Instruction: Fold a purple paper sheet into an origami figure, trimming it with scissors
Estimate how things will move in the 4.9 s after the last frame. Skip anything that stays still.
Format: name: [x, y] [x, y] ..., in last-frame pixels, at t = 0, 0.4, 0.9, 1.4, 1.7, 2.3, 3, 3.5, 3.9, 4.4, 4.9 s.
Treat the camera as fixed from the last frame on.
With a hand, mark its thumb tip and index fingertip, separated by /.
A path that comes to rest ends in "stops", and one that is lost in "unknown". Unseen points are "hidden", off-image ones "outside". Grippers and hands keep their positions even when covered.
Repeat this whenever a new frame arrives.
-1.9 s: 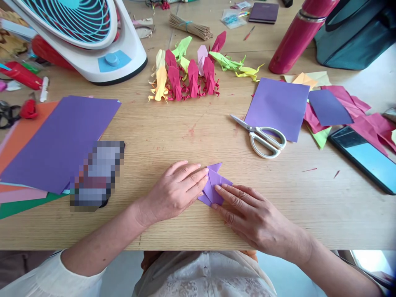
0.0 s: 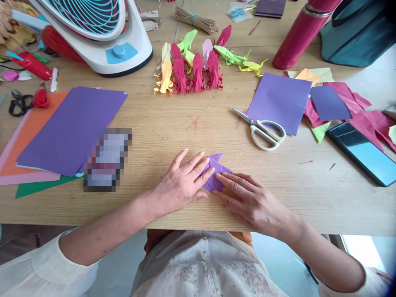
left hand: [207, 193]/[214, 171] [207, 190]/[215, 171] [195, 174]/[207, 163] [195, 173]/[207, 164] [185, 169]/[207, 166] [182, 171]/[205, 168] [180, 172]/[205, 171] [173, 173]/[199, 176] [169, 176]/[195, 181] [167, 179]/[197, 181] [197, 196]/[211, 171]
right hand: [227, 204]/[215, 194] [221, 200]/[212, 185] stops

